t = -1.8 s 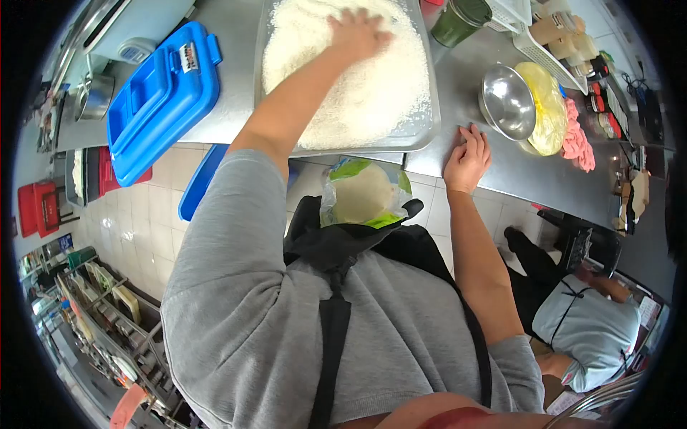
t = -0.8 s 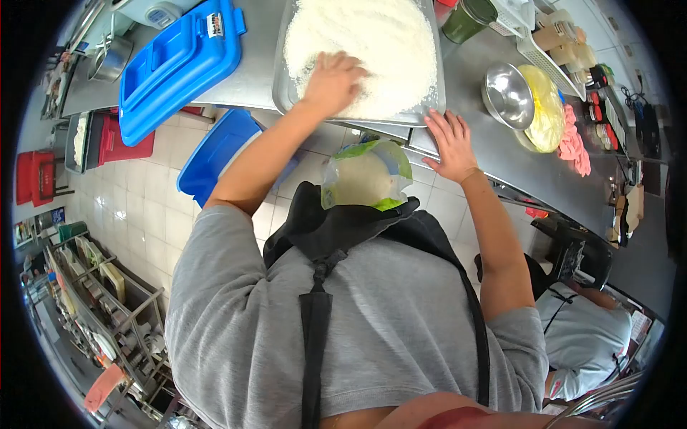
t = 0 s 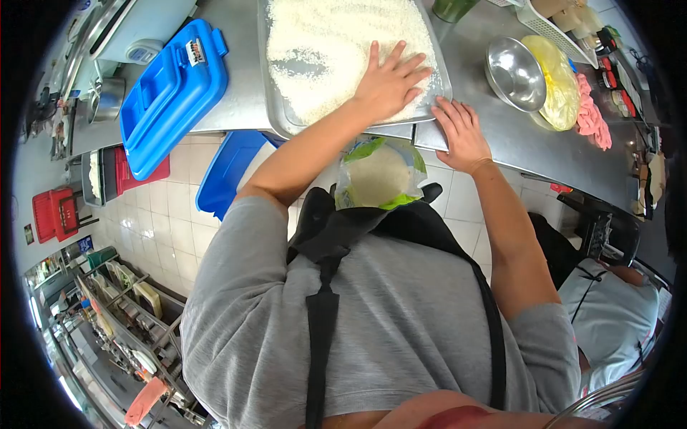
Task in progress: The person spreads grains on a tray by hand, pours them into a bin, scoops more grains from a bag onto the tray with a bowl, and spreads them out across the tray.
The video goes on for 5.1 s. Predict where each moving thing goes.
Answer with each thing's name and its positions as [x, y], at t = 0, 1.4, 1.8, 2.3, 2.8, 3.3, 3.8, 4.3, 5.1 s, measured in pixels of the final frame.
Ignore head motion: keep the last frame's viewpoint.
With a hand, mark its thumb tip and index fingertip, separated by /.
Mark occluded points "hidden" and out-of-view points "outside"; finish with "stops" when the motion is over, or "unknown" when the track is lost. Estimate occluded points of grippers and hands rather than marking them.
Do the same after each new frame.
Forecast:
rectangular metal tray: [354, 51] [354, 51] [354, 51] [354, 51] [354, 51] [353, 46] [350, 137] [289, 250] [246, 208]
left hand: [418, 91]/[429, 68] [334, 99]/[340, 76] [345, 15]/outside [384, 6]/outside [359, 81]/[357, 58] [274, 108]/[262, 93] [289, 226]/[281, 215] [297, 325]/[291, 321] [232, 257]/[236, 251]
right hand: [442, 150]/[434, 108] [442, 150]/[433, 109] [443, 151]/[432, 110] [443, 153]/[433, 110] [442, 150]/[434, 109] [441, 152]/[436, 114] [455, 188]/[444, 176] [368, 228]/[368, 218] [285, 172]/[287, 181]

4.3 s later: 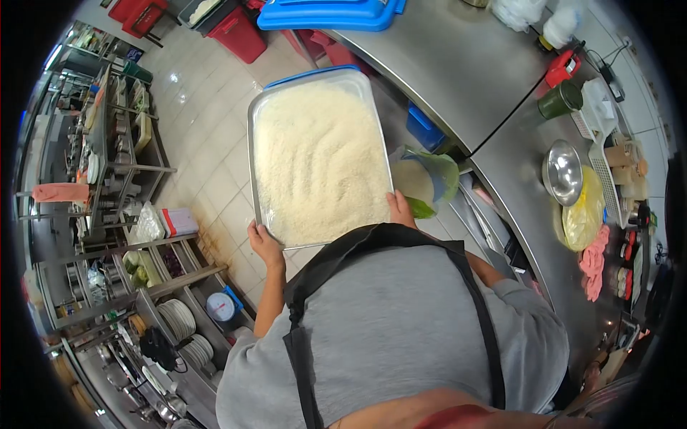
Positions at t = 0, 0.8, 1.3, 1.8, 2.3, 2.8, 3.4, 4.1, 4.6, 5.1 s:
rectangular metal tray: [320, 159] [311, 122] [304, 120] [309, 143] [362, 91] [464, 46] [448, 94] [422, 89] stops
stainless steel bowl: [562, 173] [562, 173] [562, 173] [562, 173] [562, 173] [562, 173] [562, 173] [562, 173] [562, 173] [492, 175]
left hand: [260, 226]/[258, 220] [257, 141]/[263, 141] [249, 116]/[250, 123] [257, 194]/[261, 185] [281, 169]/[279, 148] [336, 63]/[338, 33] [359, 86]/[357, 70] [328, 228]/[328, 228] [485, 207]/[491, 202] [512, 156]/[512, 156]
right hand: [390, 193]/[393, 190] [358, 118]/[352, 125] [350, 103]/[349, 108] [357, 143]/[355, 121] [433, 182]/[449, 161] [512, 161]/[538, 140] [486, 170]/[500, 158] [503, 205]/[504, 172] [504, 207]/[504, 176] [497, 206]/[506, 176]

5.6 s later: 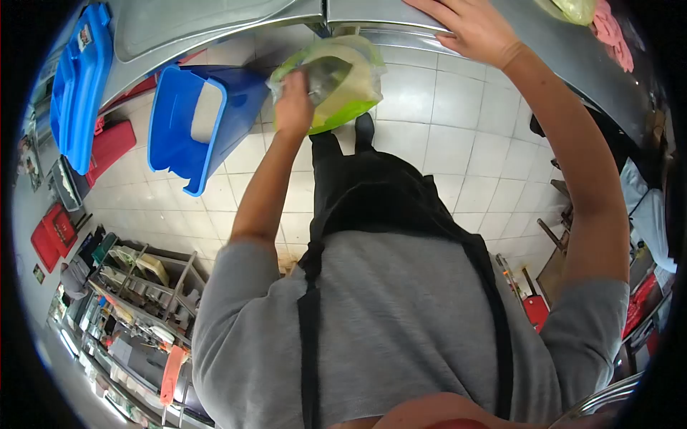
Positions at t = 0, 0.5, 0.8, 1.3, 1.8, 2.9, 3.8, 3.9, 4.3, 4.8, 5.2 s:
stainless steel bowl: [324, 79] [313, 61] [357, 78] [332, 80] [317, 79] [126, 28] hidden hidden outside outside outside
left hand: [304, 91]/[302, 70] [311, 70]/[306, 61] [340, 86]/[334, 75] [310, 90]/[308, 77] [294, 94]/[295, 79] [96, 74]/[109, 54] unknown
right hand: [443, 33]/outside [437, 19]/outside [433, 18]/outside [444, 28]/outside [450, 35]/outside [448, 38]/outside [450, 38]/outside [449, 39]/outside [450, 44]/outside [448, 43]/outside [472, 55]/outside

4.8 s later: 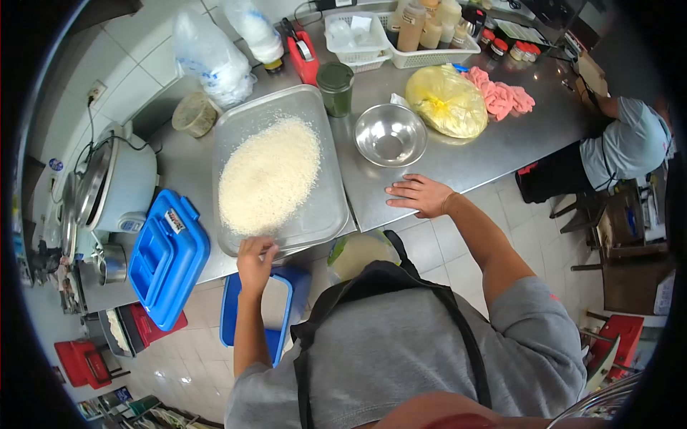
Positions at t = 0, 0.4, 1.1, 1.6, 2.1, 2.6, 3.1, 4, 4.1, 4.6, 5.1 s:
round dark green tumbler lid: [335, 76] [335, 76] [335, 76] [335, 76] [335, 76] [335, 76] [335, 76] [333, 76] [332, 77] [328, 73] [383, 85]
left hand: [273, 244]/[271, 240] [288, 256]/[280, 256] [296, 261]/[286, 260] [297, 263]/[286, 262] [299, 260]/[287, 259] [298, 259]/[288, 259] [298, 259]/[288, 258] [260, 259]/[241, 251] [260, 257]/[239, 253] [230, 260]/[218, 263] [231, 258]/[216, 259]

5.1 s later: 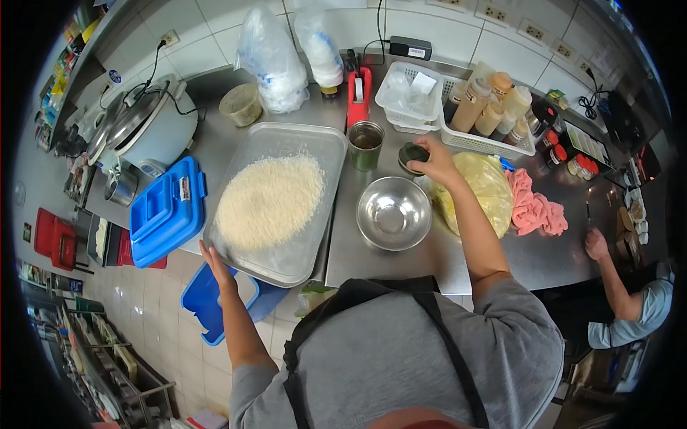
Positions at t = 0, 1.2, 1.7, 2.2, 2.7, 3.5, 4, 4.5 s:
green tumbler: [365, 147] [361, 142] [425, 164] [502, 230] [485, 235] [500, 212] [503, 196] [505, 182]
right hand: [407, 163]/[415, 139] [361, 160]/[364, 121] [441, 214]/[428, 113] [505, 271]/[493, 168] [488, 264]/[473, 165] [498, 206]/[490, 161] [504, 187]/[514, 165] [516, 162]/[528, 155]

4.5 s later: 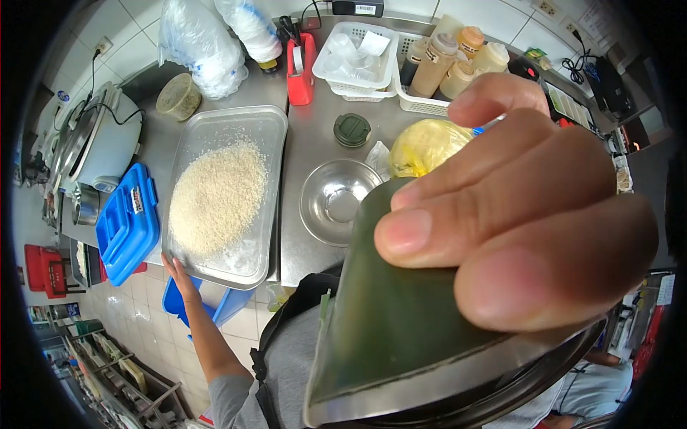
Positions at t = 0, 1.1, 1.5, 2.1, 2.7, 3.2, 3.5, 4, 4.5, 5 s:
rectangular metal tray: [225, 196] [225, 196] [225, 196] [225, 196] [225, 196] [225, 196] [225, 196] [223, 213] [213, 232] [212, 234]
green tumbler: [429, 316] [333, 126] [305, 110] [313, 112] stops
round dark green tumbler lid: [351, 130] [351, 130] [351, 130] [343, 131] [349, 115] [347, 133] stops
right hand: [458, 304]/[501, 283] [342, 192]/[327, 65] [301, 131]/[311, 87] [337, 143]/[339, 102] [348, 134]/[348, 89] [348, 139]/[355, 106] [383, 199]/[389, 182] [267, 279]/[265, 253] [281, 303]/[263, 266] [298, 282]/[269, 253]

